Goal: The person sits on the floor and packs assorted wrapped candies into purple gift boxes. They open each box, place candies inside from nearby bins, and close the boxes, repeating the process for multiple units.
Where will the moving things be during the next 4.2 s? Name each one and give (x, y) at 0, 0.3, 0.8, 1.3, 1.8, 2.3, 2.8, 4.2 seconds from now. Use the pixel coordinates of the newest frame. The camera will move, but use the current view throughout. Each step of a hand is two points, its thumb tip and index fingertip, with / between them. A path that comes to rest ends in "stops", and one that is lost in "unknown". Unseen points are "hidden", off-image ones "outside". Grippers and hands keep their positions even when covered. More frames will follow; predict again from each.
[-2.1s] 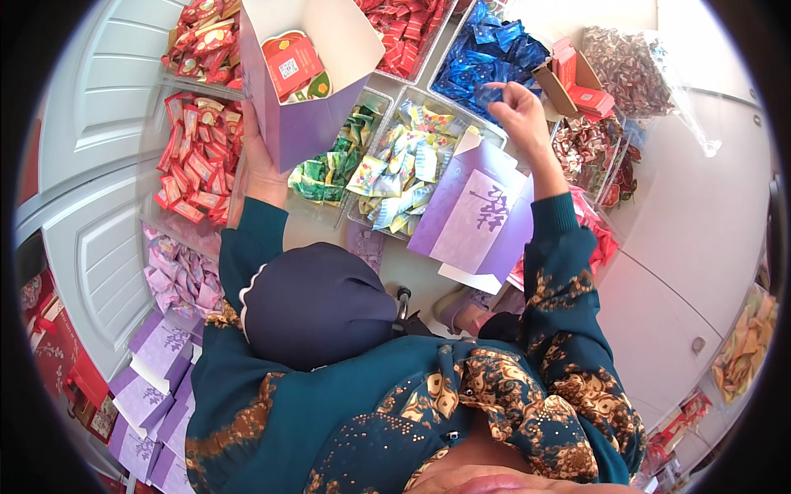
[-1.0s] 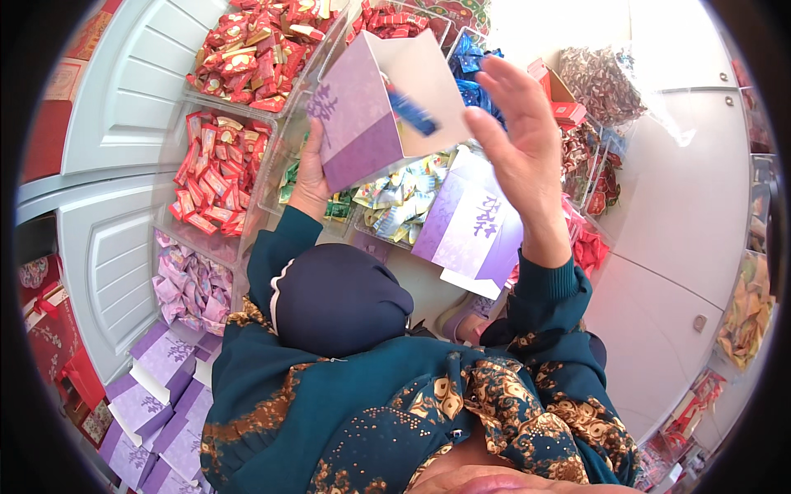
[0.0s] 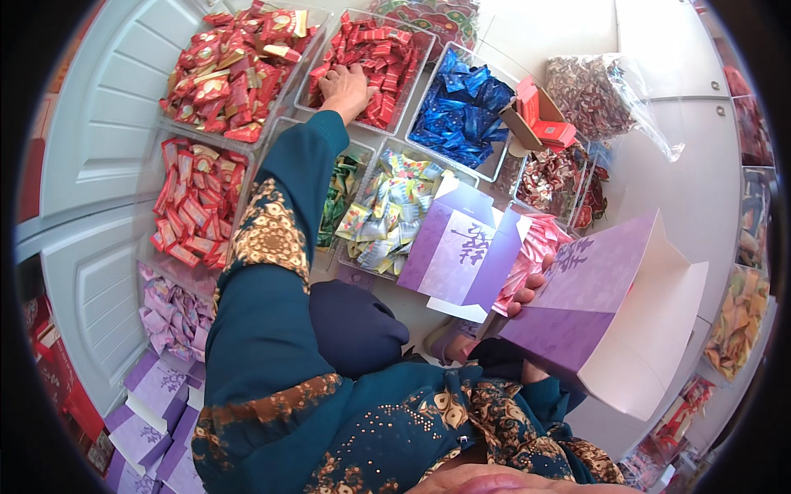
purple gift box: (606, 309) (595, 308) (595, 313) (589, 332) (561, 317) (459, 299) (427, 321) (494, 330)
blue wrapped candy: (546, 332) (562, 341) (563, 339) (557, 342) (536, 336) hidden hidden hidden
bunch of red, gold and green candies: hidden hidden (346, 65) (334, 181) (323, 181) (397, 380) (414, 287) (487, 353)
left hand: (372, 89)/(352, 71) (376, 91)/(355, 74) (356, 60)/(349, 58) (333, 192)/(326, 187) (329, 188)/(324, 182) (422, 380)/(421, 340) outside/(355, 361) (190, 249)/(183, 240)
right hand: (561, 271)/(550, 258) (546, 266)/(536, 256) (558, 289)/(542, 254) (561, 307)/(543, 271) (559, 329)/(537, 295) (511, 325)/(482, 293) (476, 340)/(439, 307) (475, 307)/(446, 295)

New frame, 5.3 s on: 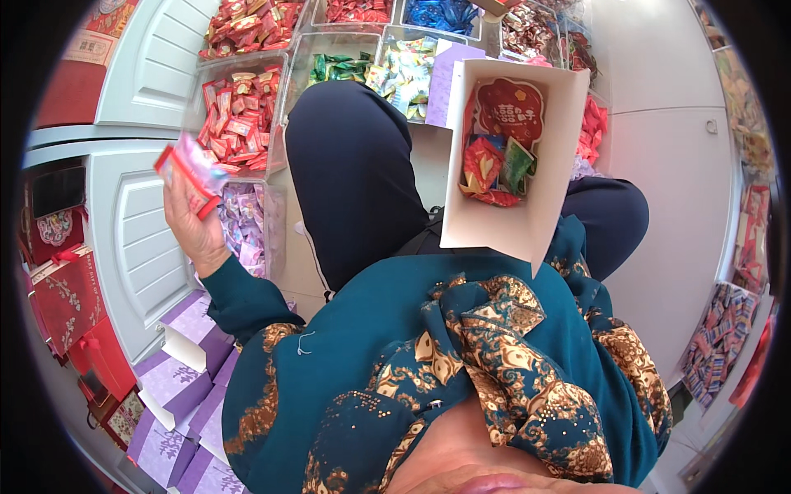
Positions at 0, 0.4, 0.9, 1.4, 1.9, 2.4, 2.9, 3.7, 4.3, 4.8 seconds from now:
purple gift box: (512, 158) (511, 154) (539, 163) (620, 138) (652, 312) (499, 396) (460, 383) (451, 376) hidden hidden
bunch of red, gold and green candies: (497, 170) (504, 168) (511, 183) (605, 151) hidden hidden hidden hidden hidden hidden
bunch of red and lilac candies: (192, 173) (517, 90) (536, 161) (618, 144) (650, 314) hidden hidden hidden hidden hidden
left hand: (170, 178)/(175, 159) (513, 121)/(504, 46) (515, 128)/(554, 127) (594, 128)/(608, 123) (652, 272)/(669, 280) (636, 220)/(642, 222) (621, 160)/(624, 157) (617, 124)/(618, 117) (489, 29)/(480, 19) (433, 86)/(406, 68)
right hand: (529, 126)/(494, 116) (528, 121)/(486, 110) (534, 127)/(510, 116) (643, 186)/(647, 183) (629, 318)/(637, 322) (504, 395)/(510, 398) (460, 387)/(462, 386) (450, 381)/(452, 381) (626, 244)/(629, 241) (496, 124)/(507, 118)

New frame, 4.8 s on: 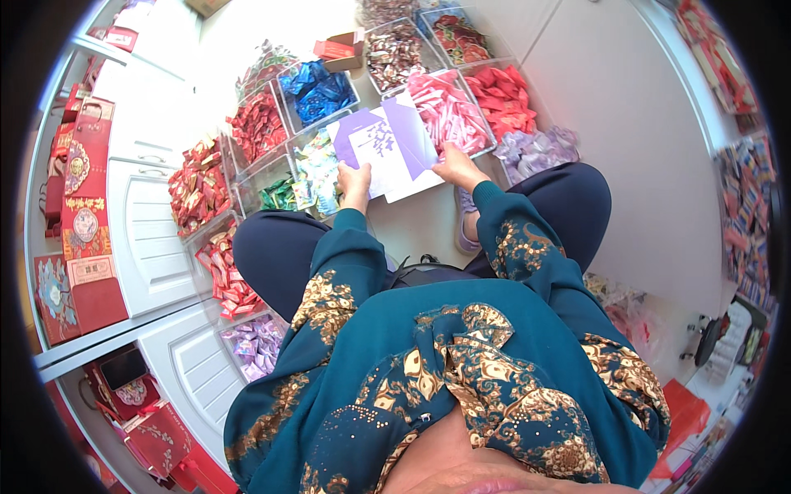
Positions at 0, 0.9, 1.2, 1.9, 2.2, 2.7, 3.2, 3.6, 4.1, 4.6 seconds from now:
purple gift box: (386, 148) (381, 129) (376, 135) (390, 182) (398, 223) (406, 241) (402, 253) (412, 261) (402, 254) (391, 254)
left hand: (366, 164)/(339, 160) (316, 123)/(317, 118) (327, 121)/(330, 115) (351, 172)/(272, 130) (347, 219)/(307, 170) (346, 207)/(351, 208) (340, 211)/(346, 217) (368, 247)/(368, 245) (381, 284)/(319, 203) (351, 277)/(349, 165)
right hand: (434, 165)/(443, 149) (447, 122)/(442, 90) (412, 140)/(421, 101) (445, 218)/(428, 162) (434, 164)/(420, 123) (439, 165)/(425, 173) (441, 186)/(437, 191) (443, 235)/(446, 222) (436, 284)/(460, 160) (437, 281)/(421, 215)

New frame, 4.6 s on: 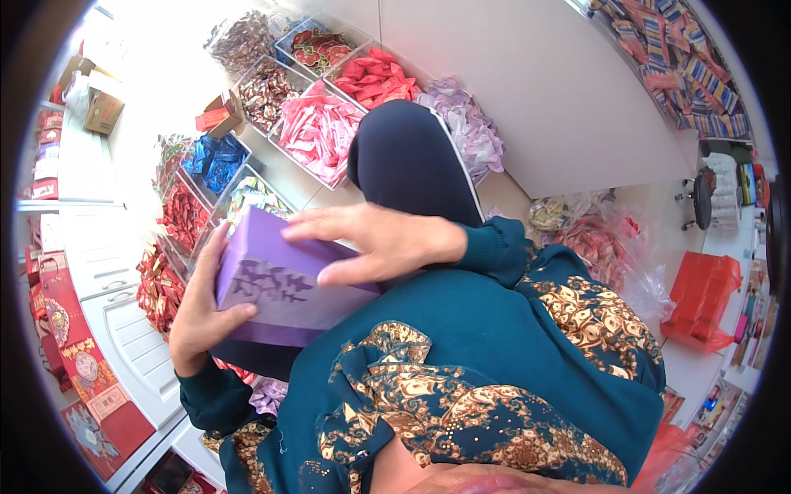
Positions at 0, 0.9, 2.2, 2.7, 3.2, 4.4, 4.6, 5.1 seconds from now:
purple gift box: (290, 278) (266, 157) (264, 153) (285, 158) hidden (238, 181) (242, 183) (271, 168)
lilac wrapped candy: hidden (462, 152) hidden hidden hidden (254, 193) (257, 197) (265, 199)
coral red wrapped candy: hidden hidden (391, 113) (300, 112) hidden (227, 189) (230, 192) (235, 193)
pink candy sachet: hidden hidden hidden hidden (352, 108) (240, 192) (243, 196) (248, 195)
red and green fruit-shaped packet: hidden hidden hidden hidden hidden (335, 48) (345, 55) (276, 81)
left hand: (262, 312)/(228, 220) (236, 193)/(251, 182) (238, 195)/(252, 182) (254, 192)/(265, 184) unknown
right hand: (327, 284)/(289, 233) (461, 160)/(465, 156) (398, 117)/(393, 112) (331, 89)/(328, 86) (358, 103)/(356, 103) (341, 61)/(336, 59) (354, 62)/(353, 62) (279, 75)/(273, 72)

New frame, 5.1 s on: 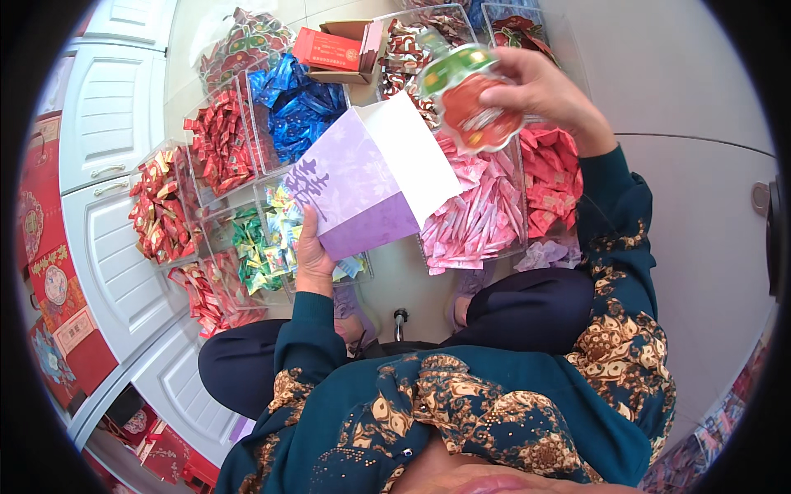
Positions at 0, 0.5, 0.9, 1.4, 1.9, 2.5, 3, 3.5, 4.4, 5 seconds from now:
purple gift box: (371, 175) (349, 186) (339, 167) (161, 194) (145, 255) (256, 204) (222, 218) (235, 223) (235, 207) (255, 178)
lilac wrapped candy: (342, 214) (352, 227) hidden hidden hidden hidden hidden hidden hidden hidden
coral red wrapped candy: (306, 177) (313, 184) (244, 195) (130, 223) (140, 283) hidden hidden hidden hidden hidden
pink candy sachet: (323, 192) (332, 197) (263, 210) (150, 240) (151, 292) hidden hidden hidden hidden hidden
red and green fruit-shaped packet: (470, 96) (345, 188) (353, 166) (151, 189) (144, 269) (184, 247) (217, 232) (226, 233) hidden hidden
brown and silver wrapped candy: hidden (441, 87) (466, 68) (139, 193) (153, 277) hidden hidden hidden hidden hidden
flat red packets with QR code: hidden hidden hidden (321, 53) (319, 36) (208, 188) (243, 213) (258, 221) (259, 199) (290, 200)
pale yellow and blue candy: hidden hidden hidden hidden hidden hidden (337, 170) (305, 179) (242, 200) (272, 177)
blue wrapped candy: hidden hidden hidden hidden hidden hidden hidden (347, 109) (194, 213) (182, 221)
left hand: (304, 207)/(327, 189) (283, 221)/(315, 199) (288, 214)/(310, 189) (126, 291)/(140, 235) (141, 311)/(143, 274) (219, 244)/(237, 218) (203, 271)/(219, 239) (208, 273)/(228, 240) (214, 256)/(230, 223) (223, 230)/(253, 204)
right hand: (482, 98)/(472, 72) (449, 102)/(447, 94) (463, 81)/(469, 68) (344, 34)/(347, 11) (330, 52)/(320, 20) (207, 168)/(198, 144) (350, 180)/(332, 160) (334, 124)/(324, 111) (173, 247)/(165, 200) (290, 186)/(280, 188)

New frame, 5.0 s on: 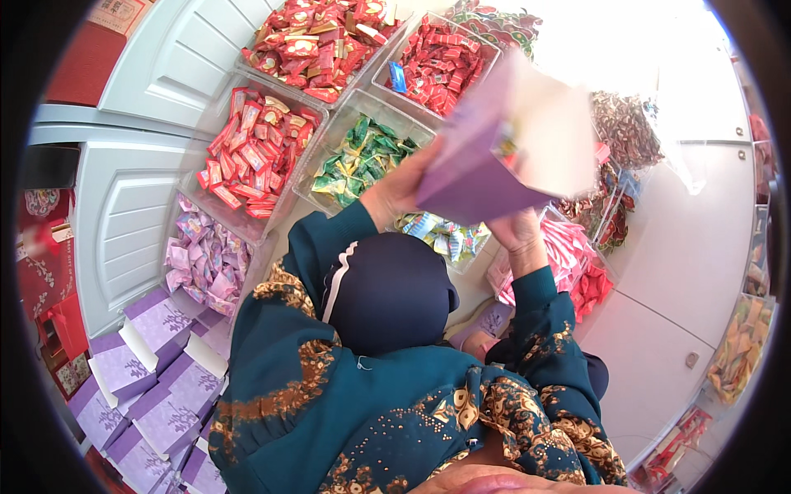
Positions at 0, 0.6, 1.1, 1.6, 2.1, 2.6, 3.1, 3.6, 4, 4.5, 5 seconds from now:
purple gift box: (509, 142) (588, 212) (592, 211) (595, 216) (529, 193) (559, 220) (631, 343) (625, 333) (622, 326) stops
flat red packets with QR code: (514, 181) (580, 233) (578, 226) (581, 227) hidden hidden hidden hidden hidden hidden hidden
pale yellow and blue candy: (518, 155) (593, 194) (594, 195) (596, 197) hidden hidden hidden hidden hidden hidden hidden
blue wrapped candy: (397, 77) (392, 60) (410, 54) (428, 77) (473, 142) (538, 214) hidden hidden hidden hidden hidden
bunch of red and gold candies: hidden hidden hidden (436, 74) (490, 114) (546, 238) (639, 348) (633, 332) (630, 323) (622, 312) hidden
bunch of green and red candies: hidden hidden hidden hidden hidden hidden (364, 158) (366, 172) (269, 145) (257, 146) (210, 180)
left hand: (442, 134)/(477, 149) (415, 87)/(409, 63) (412, 75)/(408, 66) (431, 80)/(432, 74) (505, 123)/(505, 88) (491, 155)/(525, 104) (364, 187)/(373, 176) (372, 183)/(365, 173) (284, 135)/(281, 134) (266, 145)/(250, 143) (213, 170)/(204, 164)
right hand: (525, 175)/(492, 159) (583, 208)/(537, 176) (586, 204)/(549, 173) (588, 208)/(550, 174) (569, 222)/(542, 197) (583, 247)/(567, 222) (609, 300)/(603, 279) (601, 297)/(593, 279) (598, 290)/(588, 271) (598, 302)/(585, 274) (599, 291)/(582, 265)

